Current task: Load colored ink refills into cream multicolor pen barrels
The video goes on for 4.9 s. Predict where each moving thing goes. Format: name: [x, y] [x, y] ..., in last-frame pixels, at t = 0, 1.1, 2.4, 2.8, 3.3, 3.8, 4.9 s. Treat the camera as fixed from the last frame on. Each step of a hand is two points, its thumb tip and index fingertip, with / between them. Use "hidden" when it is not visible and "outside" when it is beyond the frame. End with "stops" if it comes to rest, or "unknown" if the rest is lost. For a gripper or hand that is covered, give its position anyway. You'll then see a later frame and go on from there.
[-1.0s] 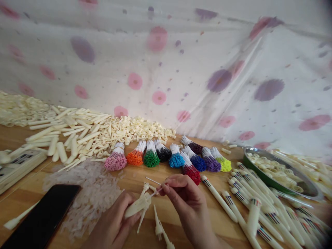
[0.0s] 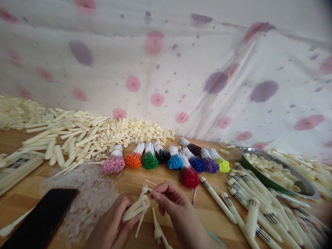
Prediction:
cream slotted pen barrel: [136, 208] [129, 205] [130, 220] [131, 220] [134, 220] [142, 219] [123, 200]
pink-tipped ink refill: [151, 196] hidden [134, 233] [134, 233] hidden hidden hidden
teal tweezers: [214, 237] [214, 237] [158, 237] [159, 236] [159, 231] [162, 223] hidden
left hand: [136, 213]/[137, 216] [125, 213]/[130, 200] [124, 217]/[129, 214] [124, 217]/[129, 215] [124, 217]/[133, 211] [131, 222]/[145, 203] [128, 203]/[124, 203]
right hand: [153, 193]/[156, 199] [202, 194]/[213, 206] [158, 239]/[152, 238] [160, 236]/[155, 238] [168, 229]/[160, 236] [168, 222]/[163, 229] [169, 199]/[170, 201]

